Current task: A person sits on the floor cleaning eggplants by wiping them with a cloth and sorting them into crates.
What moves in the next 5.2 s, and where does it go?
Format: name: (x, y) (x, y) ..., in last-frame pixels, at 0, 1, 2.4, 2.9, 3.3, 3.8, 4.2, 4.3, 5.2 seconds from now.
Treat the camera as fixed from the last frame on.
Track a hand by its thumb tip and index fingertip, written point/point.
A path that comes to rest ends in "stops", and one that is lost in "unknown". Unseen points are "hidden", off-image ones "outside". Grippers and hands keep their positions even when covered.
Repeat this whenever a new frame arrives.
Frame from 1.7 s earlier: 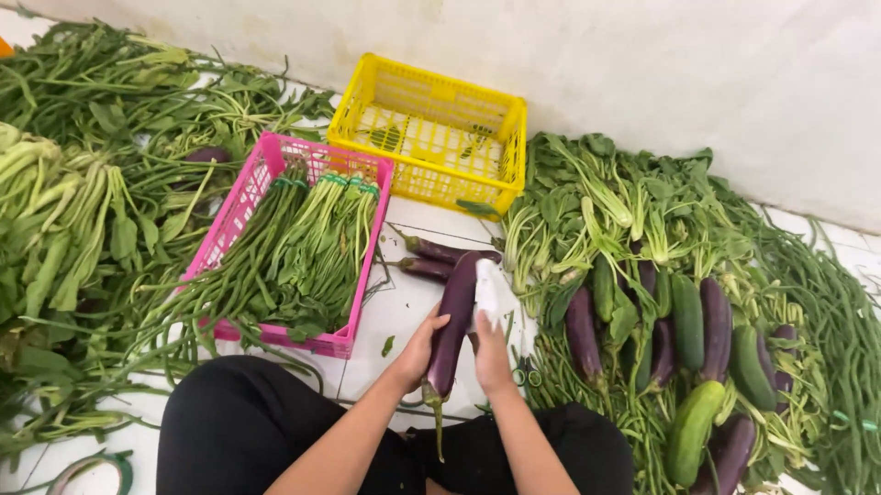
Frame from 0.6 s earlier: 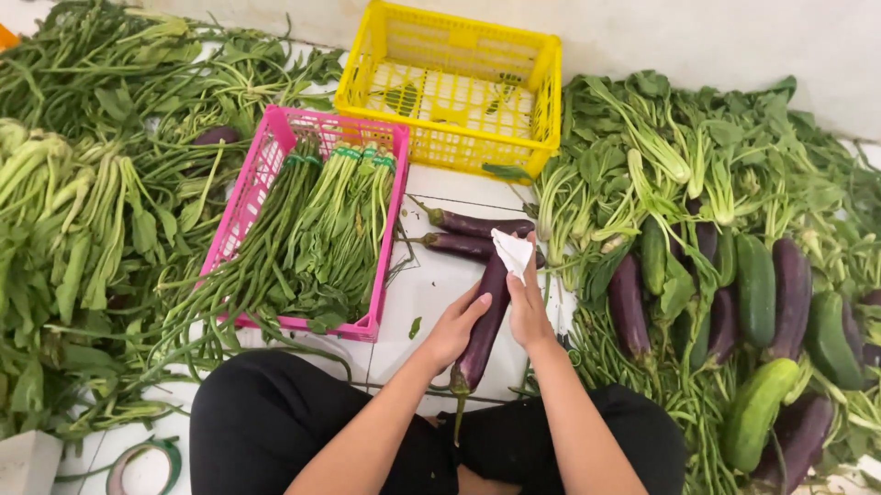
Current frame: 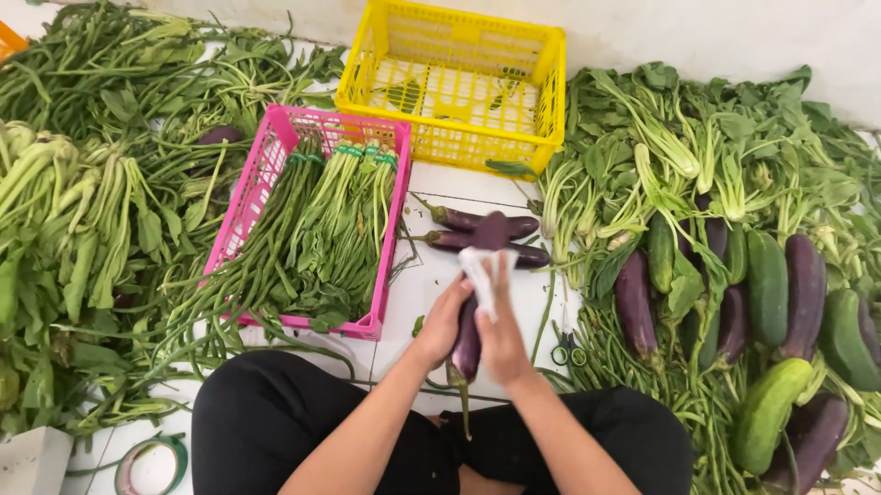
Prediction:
long purple eggplant: (476, 300) (475, 302) (468, 298) (510, 333) (509, 326) (478, 325) (488, 328) (478, 316) (500, 343)
white cloth: (486, 272) (491, 272) (453, 319) (558, 254) (569, 250) (479, 293) (497, 274) (472, 303) (504, 272)
left hand: (479, 280)/(481, 268) (472, 281)/(479, 273) (462, 293)/(484, 300) (494, 315)/(514, 311) (487, 309)/(510, 332) (491, 337)/(498, 300) (494, 350)/(479, 290) (495, 352)/(484, 295) (501, 377)/(496, 292)
right hand: (478, 304)/(494, 255) (485, 306)/(499, 255) (464, 353)/(445, 301) (583, 257)/(539, 257) (602, 247)/(566, 237) (491, 333)/(459, 299) (497, 300)/(484, 266) (476, 334)/(457, 295) (517, 279)/(505, 259)

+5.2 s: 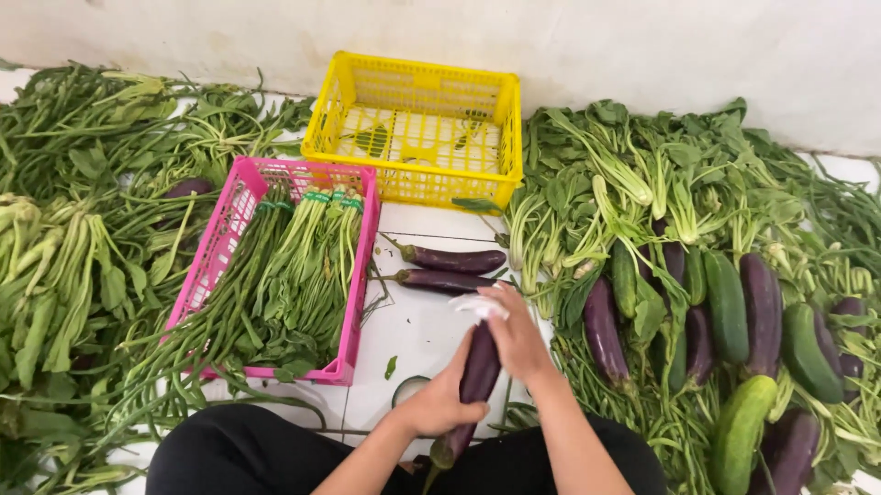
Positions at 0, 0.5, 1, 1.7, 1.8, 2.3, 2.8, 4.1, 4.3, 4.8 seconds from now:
long purple eggplant: (476, 378) (473, 361) (456, 342) (457, 357) (443, 345) (462, 367) (474, 362) (463, 354) (437, 337) (429, 351)
white cloth: (478, 307) (473, 293) (489, 304) (453, 314) (430, 341) (463, 292) (483, 279) (504, 268) (422, 341) (445, 299)
left hand: (477, 413)/(470, 326) (471, 366)/(472, 327) (459, 341)/(439, 294) (446, 347)/(460, 339) (442, 347)/(459, 346) (460, 349)/(453, 317) (468, 361)/(470, 313) (453, 345)/(463, 301) (436, 330)/(436, 302) (421, 325)/(450, 341)
right hand: (490, 312)/(478, 293) (520, 301)/(479, 293) (482, 333)/(458, 342) (468, 346)/(453, 306) (451, 382)/(428, 335) (476, 312)/(463, 282) (501, 297)/(489, 274) (512, 301)/(497, 274) (439, 374)/(419, 336) (457, 329)/(438, 293)

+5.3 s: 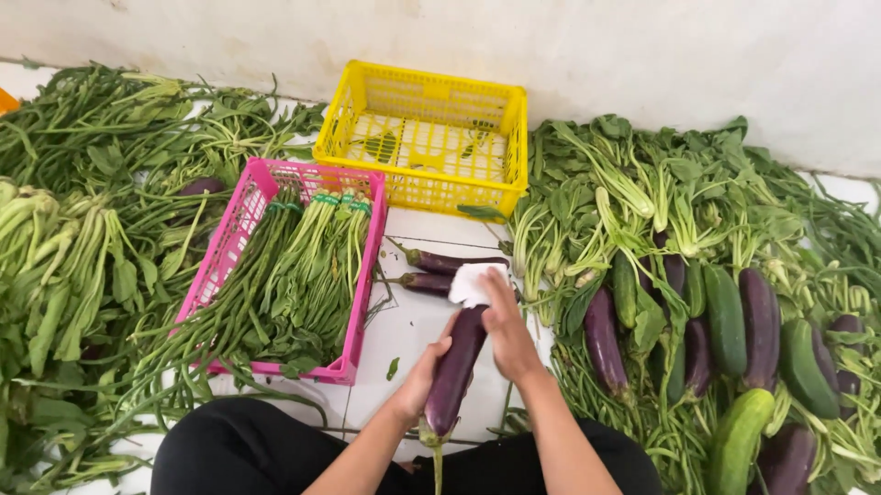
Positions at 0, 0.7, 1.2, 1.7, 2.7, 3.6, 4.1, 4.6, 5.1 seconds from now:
long purple eggplant: (457, 362) (471, 363) (464, 362) (467, 344) (454, 356) (442, 349) (442, 345) (458, 355) (454, 355)
white cloth: (474, 283) (491, 277) (472, 284) (488, 317) (454, 305) (440, 321) (444, 327) (456, 314) (453, 296)
left hand: (447, 341)/(461, 310) (456, 350)/(474, 310) (457, 346)/(453, 312) (454, 341)/(456, 298) (440, 336)/(458, 342) (418, 338)/(442, 348) (429, 326)/(429, 295) (446, 346)/(459, 322) (449, 339)/(447, 305)
right hand: (489, 312)/(477, 276) (514, 303)/(501, 274) (477, 325)/(472, 279) (523, 315)/(473, 306) (469, 329)/(454, 309) (456, 378)/(445, 320) (451, 395)/(456, 324) (457, 338)/(476, 290) (454, 336)/(461, 291)

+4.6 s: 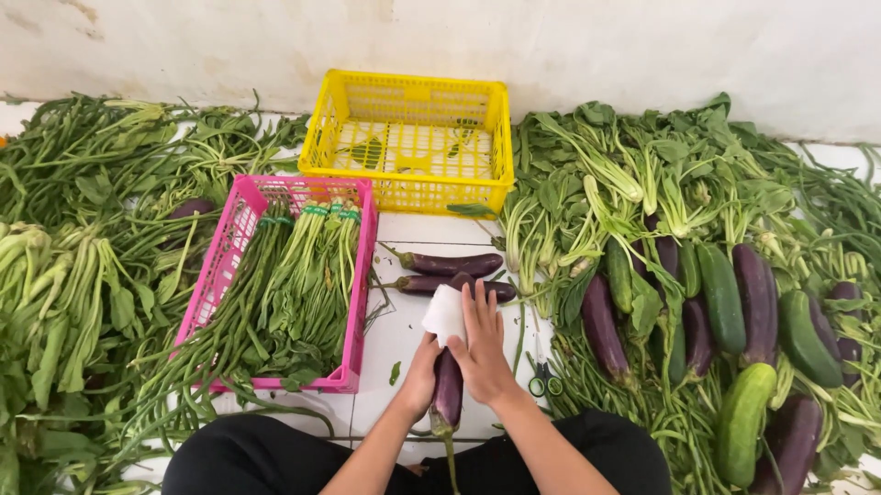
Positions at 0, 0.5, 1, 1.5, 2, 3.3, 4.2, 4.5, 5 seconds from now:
long purple eggplant: (450, 355) (446, 354) (443, 344) (448, 352) (456, 355) (467, 359) (449, 371) (435, 345) (459, 369)
white cloth: (445, 313) (440, 295) (433, 321) (458, 277) (473, 273) (488, 284) (488, 288) (411, 378) (472, 295)
left hand: (437, 346)/(450, 321) (439, 339)/(437, 304) (432, 331)/(431, 305) (441, 340)/(437, 300) (450, 348)/(447, 304) (453, 351)/(467, 312) (441, 353)/(462, 314) (435, 343)/(452, 347) (476, 377)/(462, 323)
right hand: (447, 338)/(464, 288) (443, 335)/(449, 290) (427, 379)/(442, 319) (452, 328)/(470, 288) (466, 307)/(486, 278) (519, 282)/(486, 278) (496, 318)/(485, 292) (425, 403)/(400, 391) (479, 320)/(468, 298)

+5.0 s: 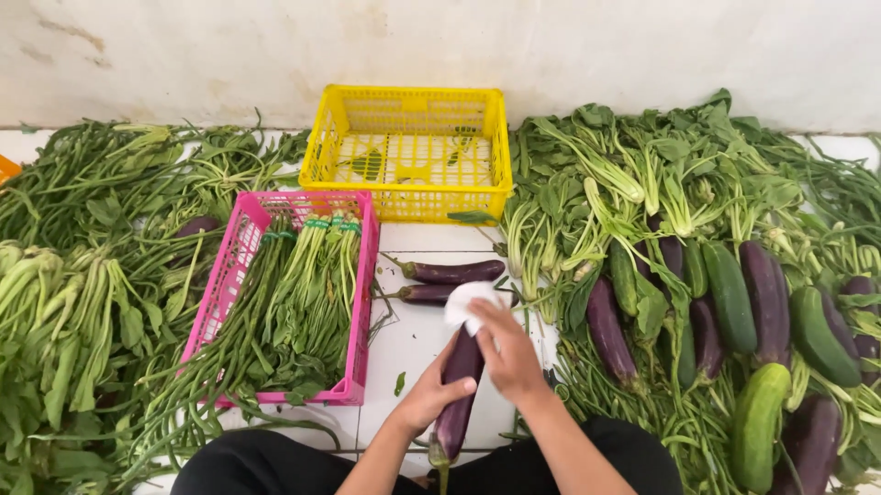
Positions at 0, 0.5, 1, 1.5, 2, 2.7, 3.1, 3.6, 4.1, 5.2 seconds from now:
long purple eggplant: (460, 378) (474, 382) (463, 372) (454, 362) (455, 370) (481, 361) (455, 365) (457, 359) (435, 362) (464, 370)
white cloth: (469, 304) (480, 294) (464, 295) (441, 335) (456, 324) (474, 299) (449, 309) (472, 283) (433, 310) (470, 300)
left hand: (475, 386)/(462, 332) (484, 415)/(473, 335) (480, 392)/(477, 342) (464, 385)/(459, 395) (474, 393)/(469, 346) (481, 373)/(474, 332) (449, 351)/(459, 329) (448, 352)/(451, 315) (415, 343)/(442, 352) (455, 357)/(461, 328)
right hand: (477, 329)/(466, 307) (490, 318)/(477, 301) (476, 315)/(459, 298) (451, 358)/(432, 330) (455, 358)/(446, 324) (531, 292)/(484, 306) (469, 327)/(452, 310) (477, 312)/(477, 286) (441, 359)/(436, 309) (488, 324)/(471, 305)

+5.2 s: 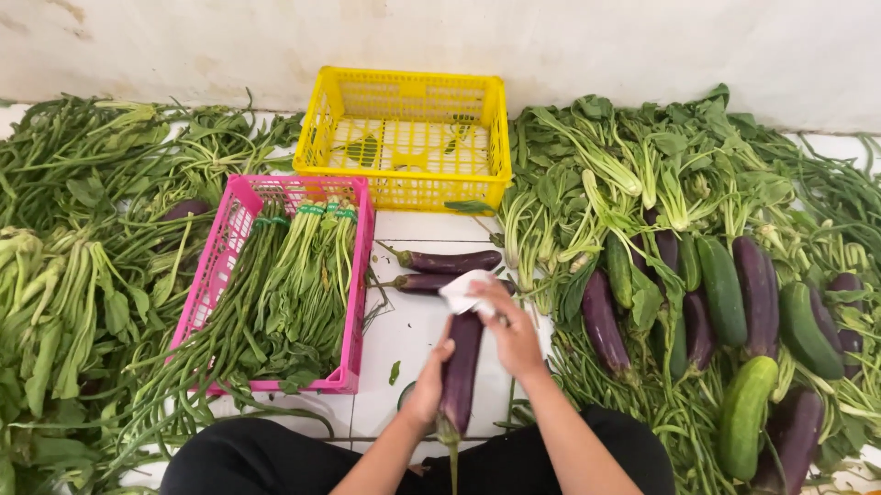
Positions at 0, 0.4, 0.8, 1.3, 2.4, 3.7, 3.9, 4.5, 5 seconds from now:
long purple eggplant: (460, 360) (450, 353) (438, 335) (410, 325) (469, 216) (468, 144) (475, 144) (480, 150) (480, 150)
white cloth: (467, 290) (455, 288) (462, 331) (485, 339) (486, 356) stops
left hand: (451, 347)/(456, 318) (434, 342)/(450, 323) (434, 329)/(415, 297) (394, 317)/(383, 290) (463, 386)/(463, 355) (454, 407)/(459, 364) (452, 406)/(461, 362) (459, 388)/(468, 350) (453, 377)/(460, 354)
right hand: (484, 314)/(467, 295) (469, 323)/(456, 292) (470, 347)/(463, 326) (500, 319)/(497, 310) (482, 251)/(486, 241) (470, 170)/(477, 173) (468, 167)/(473, 177) (475, 250)/(482, 248) (519, 353)/(516, 344)

